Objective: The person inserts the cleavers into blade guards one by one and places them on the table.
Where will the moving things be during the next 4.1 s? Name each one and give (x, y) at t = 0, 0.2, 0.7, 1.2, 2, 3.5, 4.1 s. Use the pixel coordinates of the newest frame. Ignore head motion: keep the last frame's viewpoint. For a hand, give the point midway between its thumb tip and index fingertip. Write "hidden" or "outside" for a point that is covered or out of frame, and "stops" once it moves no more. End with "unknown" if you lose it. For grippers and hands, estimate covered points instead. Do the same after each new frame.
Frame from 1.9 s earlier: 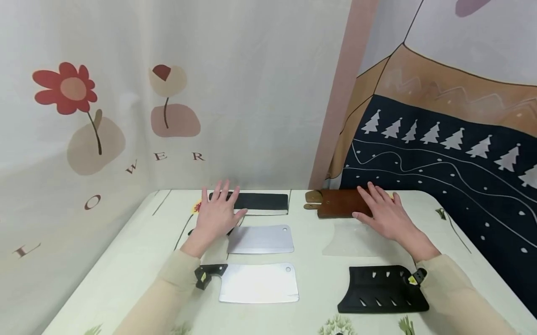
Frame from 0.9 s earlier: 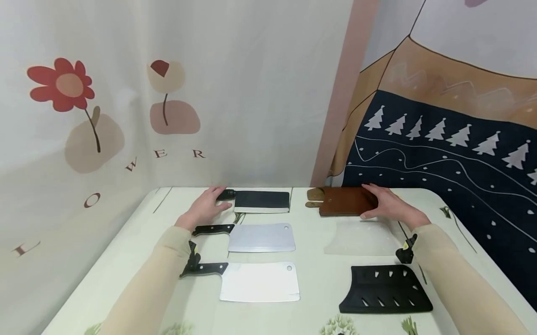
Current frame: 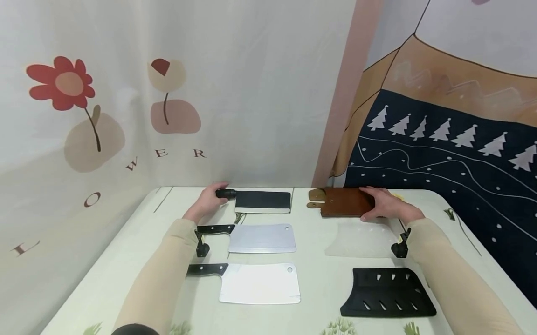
black-bladed cleaver: (254, 200) (254, 200) (255, 201) (254, 202) (252, 203) (269, 211) (272, 215)
brown leather blade sheath: (353, 202) (353, 203) (352, 202) (350, 202) (350, 203) (341, 213) (343, 218)
left hand: (219, 192) (220, 191) (220, 195) (221, 198) (217, 198) (232, 204) (235, 207)
right hand: (354, 204) (352, 205) (348, 204) (345, 205) (349, 205) (334, 214) (336, 219)

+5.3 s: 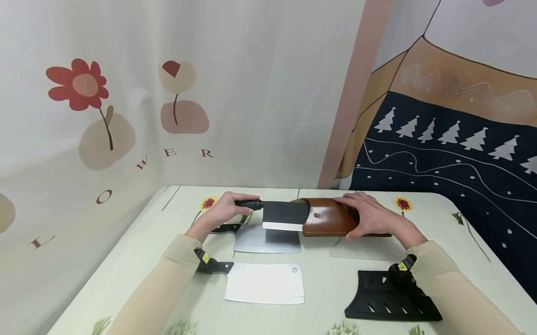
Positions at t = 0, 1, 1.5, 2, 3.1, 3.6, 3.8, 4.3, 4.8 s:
black-bladed cleaver: (283, 213) (287, 211) (287, 209) (289, 208) (284, 198) (283, 196) (281, 194) (280, 196) (277, 197)
brown leather blade sheath: (339, 217) (333, 215) (330, 214) (328, 215) (318, 211) (317, 207) (314, 204) (311, 205) (315, 206)
left hand: (248, 205) (257, 204) (263, 204) (270, 205) (273, 198) (275, 196) (271, 195) (269, 196) (250, 193)
right hand: (333, 219) (326, 216) (324, 215) (320, 216) (312, 212) (310, 208) (307, 205) (304, 206) (326, 209)

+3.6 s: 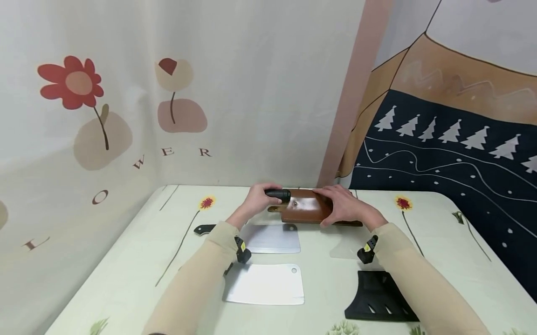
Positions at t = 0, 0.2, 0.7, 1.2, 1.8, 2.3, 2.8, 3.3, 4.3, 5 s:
translucent white blade guard: (352, 243) (352, 243) (352, 243) (352, 243) (352, 243) (352, 243) (352, 243) (352, 243) (371, 248) (373, 250)
left hand: (274, 196) (270, 194) (268, 196) (249, 193) (213, 217) (211, 224) (210, 227) (210, 230) (212, 232) (214, 233)
right hand: (310, 208) (307, 205) (304, 206) (325, 209) (352, 235) (361, 255) (363, 256) (362, 247) stops

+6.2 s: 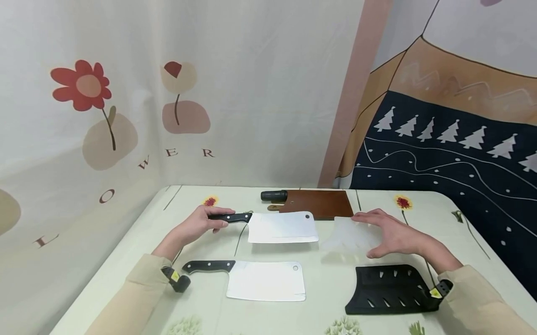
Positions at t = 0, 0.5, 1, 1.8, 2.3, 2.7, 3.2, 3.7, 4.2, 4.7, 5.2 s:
silver cleaver with black handle: (269, 227) (273, 222) (275, 218) (278, 216) (278, 215) (279, 216) (278, 220) (280, 228) (278, 237) (276, 235) (285, 231)
translucent white blade guard: (358, 236) (353, 236) (351, 238) (350, 232) (351, 231) (352, 232) (353, 229) (354, 230) (349, 241) (347, 238) (341, 234)
left hand: (223, 220) (225, 217) (227, 215) (230, 214) (230, 214) (229, 216) (229, 218) (231, 224) (231, 227) (233, 221) (241, 220)
right hand: (351, 237) (346, 238) (342, 240) (346, 233) (346, 232) (348, 232) (351, 229) (353, 231) (346, 238) (345, 236) (339, 233)

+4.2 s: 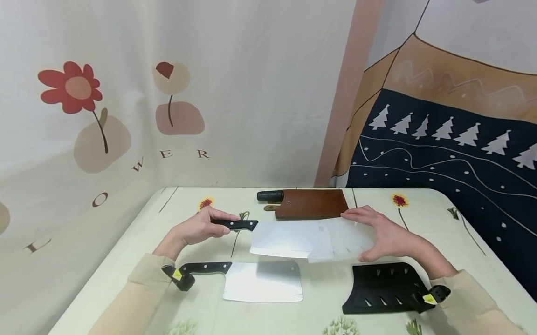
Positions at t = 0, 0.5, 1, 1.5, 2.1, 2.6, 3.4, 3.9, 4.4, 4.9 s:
silver cleaver with black handle: (274, 237) (272, 235) (281, 232) (282, 230) (292, 230) (301, 229) (303, 229) (303, 235) stops
translucent white blade guard: (345, 240) (342, 237) (337, 233) (338, 232) (332, 232) (327, 232) (326, 231) (326, 238) stops
left hand: (227, 229) (229, 222) (237, 221) (238, 220) (249, 219) (263, 220) (265, 223) (264, 228) (254, 227) (252, 224)
right hand: (342, 237) (341, 236) (335, 233) (336, 232) (330, 231) (325, 231) (322, 231) (320, 238) (318, 243) (315, 243)

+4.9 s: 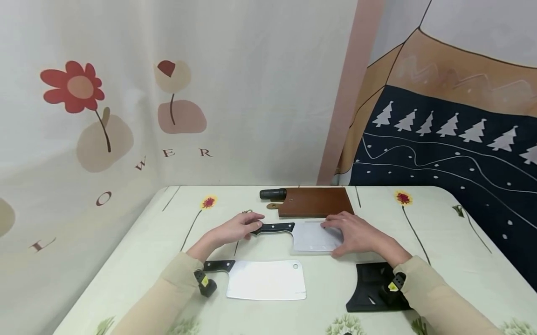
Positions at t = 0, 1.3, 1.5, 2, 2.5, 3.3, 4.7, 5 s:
translucent white blade guard: (327, 237) (338, 245) stops
silver cleaver with black handle: (253, 278) (253, 278) (253, 278) (253, 278) (253, 278) (254, 279) (260, 272) (267, 260)
black slotted blade guard: (378, 288) (378, 288) (378, 288) (378, 288) (395, 294) (396, 295) (391, 284) (386, 276)
left hand: (255, 222) (223, 244) (215, 251) (208, 263) (204, 266) (204, 269) (208, 259) (214, 252)
right hand: (318, 241) (363, 257) (374, 268) (379, 279) (381, 287) (382, 286) (378, 278) (375, 270)

